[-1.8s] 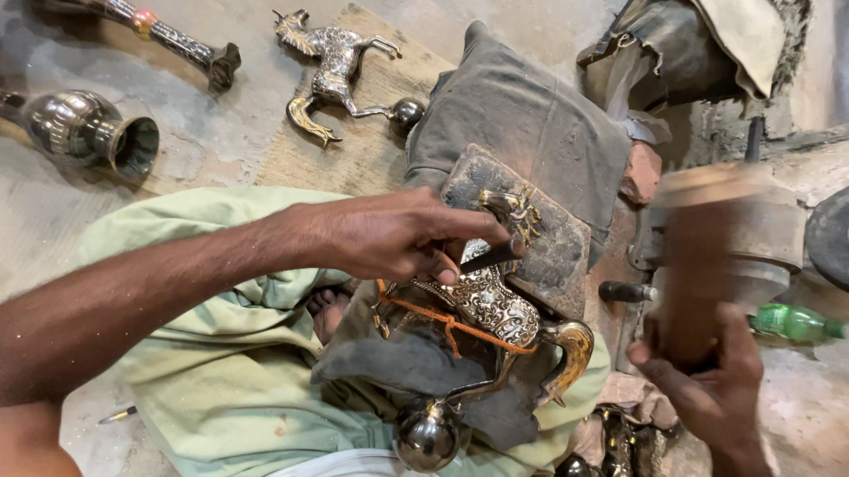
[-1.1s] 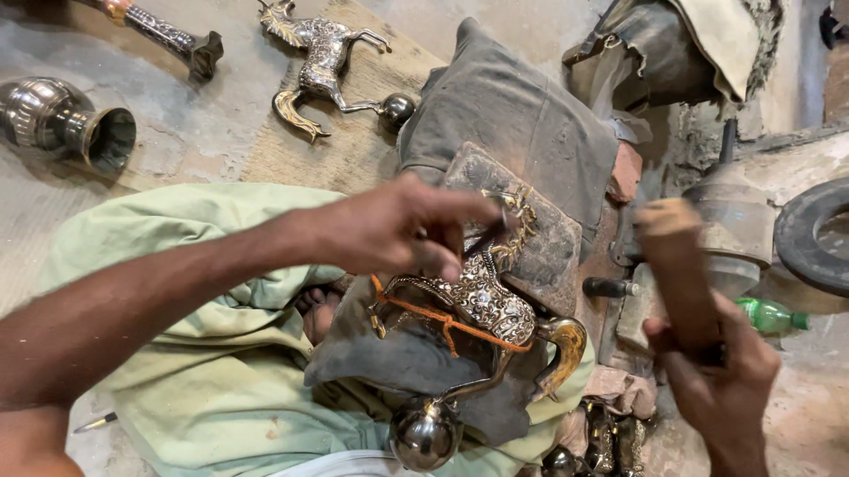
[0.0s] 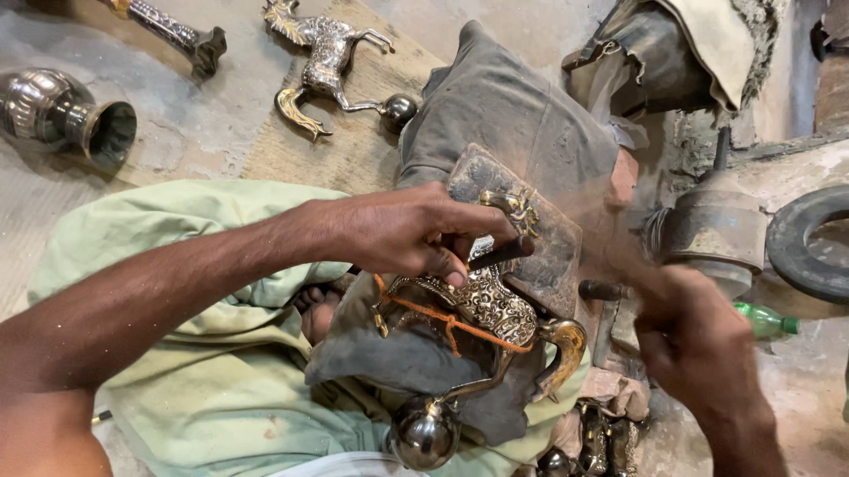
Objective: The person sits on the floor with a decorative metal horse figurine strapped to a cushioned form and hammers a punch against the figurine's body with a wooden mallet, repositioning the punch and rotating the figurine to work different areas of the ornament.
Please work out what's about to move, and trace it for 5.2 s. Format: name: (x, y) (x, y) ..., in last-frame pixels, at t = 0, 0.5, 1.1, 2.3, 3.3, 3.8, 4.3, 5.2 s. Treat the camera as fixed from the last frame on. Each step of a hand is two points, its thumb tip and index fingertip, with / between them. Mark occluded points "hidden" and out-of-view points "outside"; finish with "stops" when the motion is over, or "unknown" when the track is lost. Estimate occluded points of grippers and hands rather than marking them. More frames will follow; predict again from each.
wooden mallet stick: (624, 252) (620, 255) (637, 244) (642, 179) (610, 194) (610, 171) (659, 124) (703, 106)
dark metal punch: (499, 254) (506, 245) (499, 234) (486, 217) (483, 208) (483, 206) (484, 206) (498, 204)
left hand: (468, 289)/(523, 248) (470, 284)/(521, 231) (472, 275)/(512, 215) (468, 263)/(499, 214) (464, 254)/(494, 210) (465, 253)/(493, 205) (471, 251)/(498, 202) (485, 247)/(510, 194)
right hand: (649, 305)/(672, 275) (654, 307)/(670, 267) (657, 290)/(674, 260) (666, 253)/(687, 207) (694, 246)/(685, 216) (664, 231)/(673, 200) (682, 232)/(680, 187) (689, 225)/(702, 169)

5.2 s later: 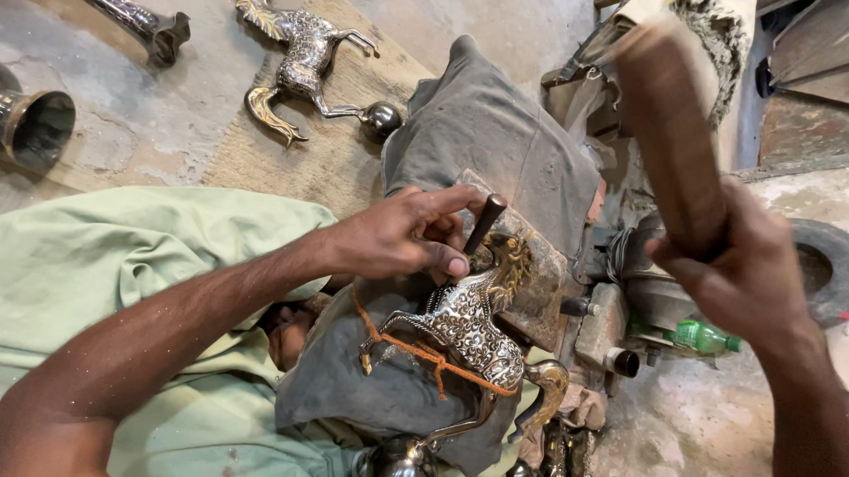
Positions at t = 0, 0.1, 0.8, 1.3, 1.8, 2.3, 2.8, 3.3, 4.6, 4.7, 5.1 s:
wooden mallet stick: (674, 143) (591, 212) (596, 230) (518, 338) (551, 255) (516, 322) (556, 300) (525, 329) (531, 298) (522, 288) (495, 256)
dark metal punch: (482, 227) (481, 227) (433, 205) (340, 228) (341, 176) (316, 156) (460, 223) hidden hidden hidden hidden
engraved metal horse figurine with ball: (472, 331) (472, 331) (472, 331) (465, 335) (505, 282) (595, 334) stops
left hand: (467, 270)/(492, 216) (465, 271)/(494, 219) (426, 249)/(443, 198) (323, 252)/(306, 241) (333, 198)/(326, 189) (323, 180)/(327, 154) (451, 250)/(479, 225) (416, 262)/(447, 252) (398, 231)/(457, 212) (395, 228)/(448, 217) (387, 226)/(439, 209)
right hand: (655, 254)/(670, 202) (665, 260)/(661, 219) (601, 301)/(627, 265) (469, 380)/(491, 345) (499, 275)/(534, 261) (473, 349)/(499, 333) (512, 352)/(561, 323) (572, 366)/(604, 331) (567, 343)/(602, 314) (564, 329)/(589, 299) (541, 309)/(566, 274)

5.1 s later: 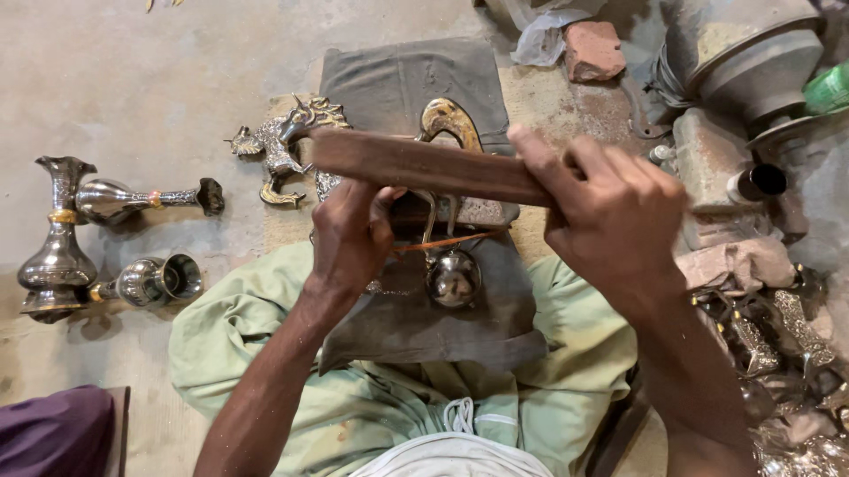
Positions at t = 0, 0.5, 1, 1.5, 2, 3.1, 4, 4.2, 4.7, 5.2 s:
wooden mallet stick: (451, 170) (421, 149) (427, 164) (418, 158) (417, 149) (461, 136) (497, 167) (502, 128) (516, 158) (537, 161)
left hand: (368, 208)/(386, 167) (365, 196)/(378, 171) (361, 204)/(382, 173) (364, 199)/(382, 164) (359, 210)/(380, 168) (367, 201)/(378, 156) (381, 196)/(388, 173) (377, 201)/(381, 167) (384, 198)/(396, 165) (378, 207)/(397, 156)
right hand: (549, 183)/(518, 135) (531, 179)/(491, 118) (521, 175)/(486, 112) (521, 167)/(480, 112) (533, 168)/(489, 109) (549, 160)/(535, 121) (581, 151)/(569, 129) (572, 161)/(575, 120) (617, 155)/(606, 123) (624, 139)/(620, 117)

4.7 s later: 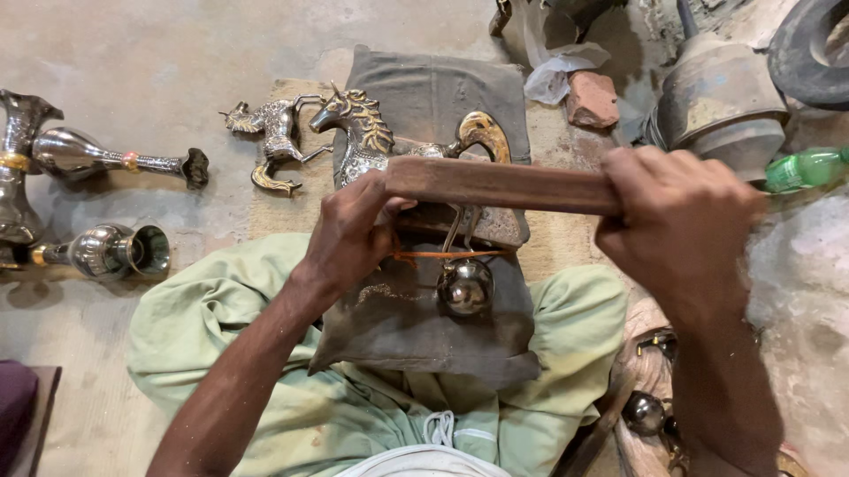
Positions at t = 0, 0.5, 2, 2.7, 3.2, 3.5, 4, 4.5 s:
wooden mallet stick: (524, 187) (544, 193) (550, 184) (549, 182) (553, 180) (577, 178) (573, 178) (558, 178)
left hand: (387, 203)/(409, 173) (380, 211)/(413, 164) (404, 203)/(431, 170) (401, 205)/(438, 167) (403, 198)/(445, 157) (399, 201)/(440, 158) (392, 202)/(435, 160) (388, 203)/(429, 165)
right hand: (616, 201)/(613, 170) (625, 187)/(627, 167) (628, 192)/(638, 168) (627, 192)/(633, 171) (623, 183)/(631, 166) (615, 192)/(624, 172) (606, 202)/(615, 187) (589, 210)/(600, 199)

